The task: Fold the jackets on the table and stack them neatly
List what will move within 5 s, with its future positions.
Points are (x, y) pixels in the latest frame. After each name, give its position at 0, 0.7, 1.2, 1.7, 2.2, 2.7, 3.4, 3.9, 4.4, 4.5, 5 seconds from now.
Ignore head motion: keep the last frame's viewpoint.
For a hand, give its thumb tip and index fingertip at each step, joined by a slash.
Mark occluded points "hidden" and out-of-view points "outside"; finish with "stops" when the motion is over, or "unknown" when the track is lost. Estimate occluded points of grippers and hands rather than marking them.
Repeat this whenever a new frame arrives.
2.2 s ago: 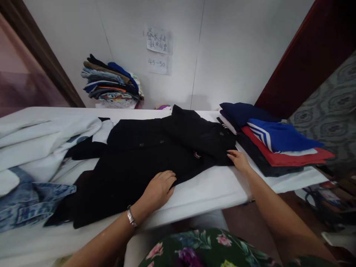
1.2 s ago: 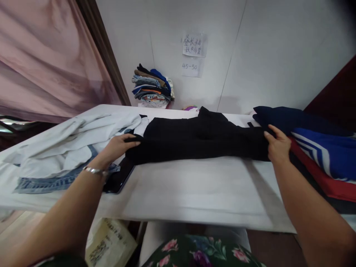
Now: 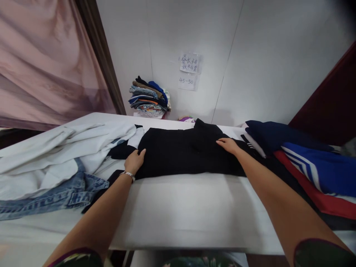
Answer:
left hand: (145, 149)/(141, 154) (144, 150)/(142, 157) (143, 150)/(142, 157) (142, 150)/(141, 157) (144, 145)/(141, 150) (157, 150)/(153, 143) (162, 162)/(163, 155) (157, 162)/(158, 156) stops
right hand: (217, 143)/(217, 142) (213, 133)/(214, 136) (217, 139)/(216, 138) (227, 134)/(228, 135) (224, 146)/(228, 149) (226, 145)/(228, 143) (244, 165)/(243, 159) (253, 165)/(253, 161) (250, 161)/(249, 158) (248, 162)/(244, 156) (223, 143)/(224, 148)

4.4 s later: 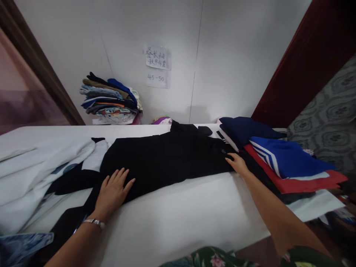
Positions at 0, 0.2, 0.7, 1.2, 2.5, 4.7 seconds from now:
left hand: (129, 183)/(130, 173) (130, 184)/(131, 174) (131, 183)/(129, 172) (132, 183)/(130, 171) (133, 182)/(130, 171) (141, 172)/(139, 165)
right hand: (226, 158)/(226, 155) (225, 159)/(222, 154) (201, 145)/(202, 149) (209, 139)/(207, 145) (198, 122)/(197, 120) (210, 107)/(210, 101)

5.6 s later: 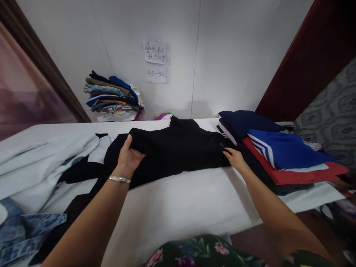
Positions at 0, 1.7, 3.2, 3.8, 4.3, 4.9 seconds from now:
black buttoned jacket: (170, 152) (169, 152) (169, 153) (174, 155) (168, 165) (165, 163)
left hand: (133, 135)/(140, 133) (128, 159)/(129, 149) (157, 180)/(158, 164) (148, 184)/(158, 171) (156, 191)/(158, 180) (143, 187)/(155, 178)
right hand: (223, 152)/(221, 150) (202, 164)/(197, 156) (233, 158)/(235, 153) (237, 153)/(241, 145) (230, 164)/(230, 155) (206, 177)/(204, 167)

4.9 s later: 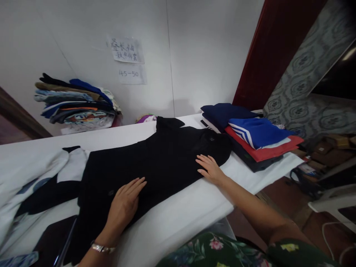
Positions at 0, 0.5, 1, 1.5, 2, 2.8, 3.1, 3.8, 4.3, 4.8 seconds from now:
black buttoned jacket: (155, 165) (152, 166) (152, 168) (154, 169) (160, 170) (161, 169) (162, 168) (160, 173) (160, 171) (163, 173)
left hand: (134, 195)/(146, 183) (134, 198)/(146, 187) (134, 196)/(145, 187) (144, 196)/(145, 189) (123, 191)/(123, 185) (129, 175)/(127, 168) (158, 175)/(154, 167) (158, 176)/(155, 168) (158, 176)/(155, 168) (155, 173)/(154, 167)
right hand: (198, 169)/(194, 161) (208, 164)/(206, 155) (216, 153)/(215, 147) (198, 157)/(196, 149) (192, 166)/(190, 158) (186, 174)/(181, 167) (186, 164)/(183, 161) (158, 125)/(162, 123) (164, 121)/(166, 119) unknown

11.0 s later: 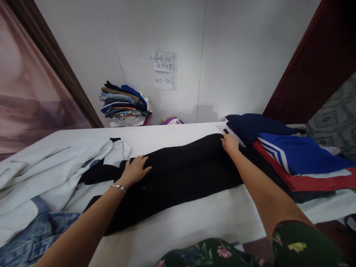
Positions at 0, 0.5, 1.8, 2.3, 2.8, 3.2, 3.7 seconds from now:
left hand: (150, 166)/(148, 158) (149, 161)/(148, 158) (156, 157)/(148, 160) (154, 157)/(151, 155) (173, 166)/(171, 156) stops
right hand: (220, 142)/(221, 140) (219, 147)/(218, 144) (218, 148)/(218, 144) (218, 148)/(217, 143) (209, 144)/(211, 137) (205, 148)/(208, 144) (214, 148)/(216, 144)

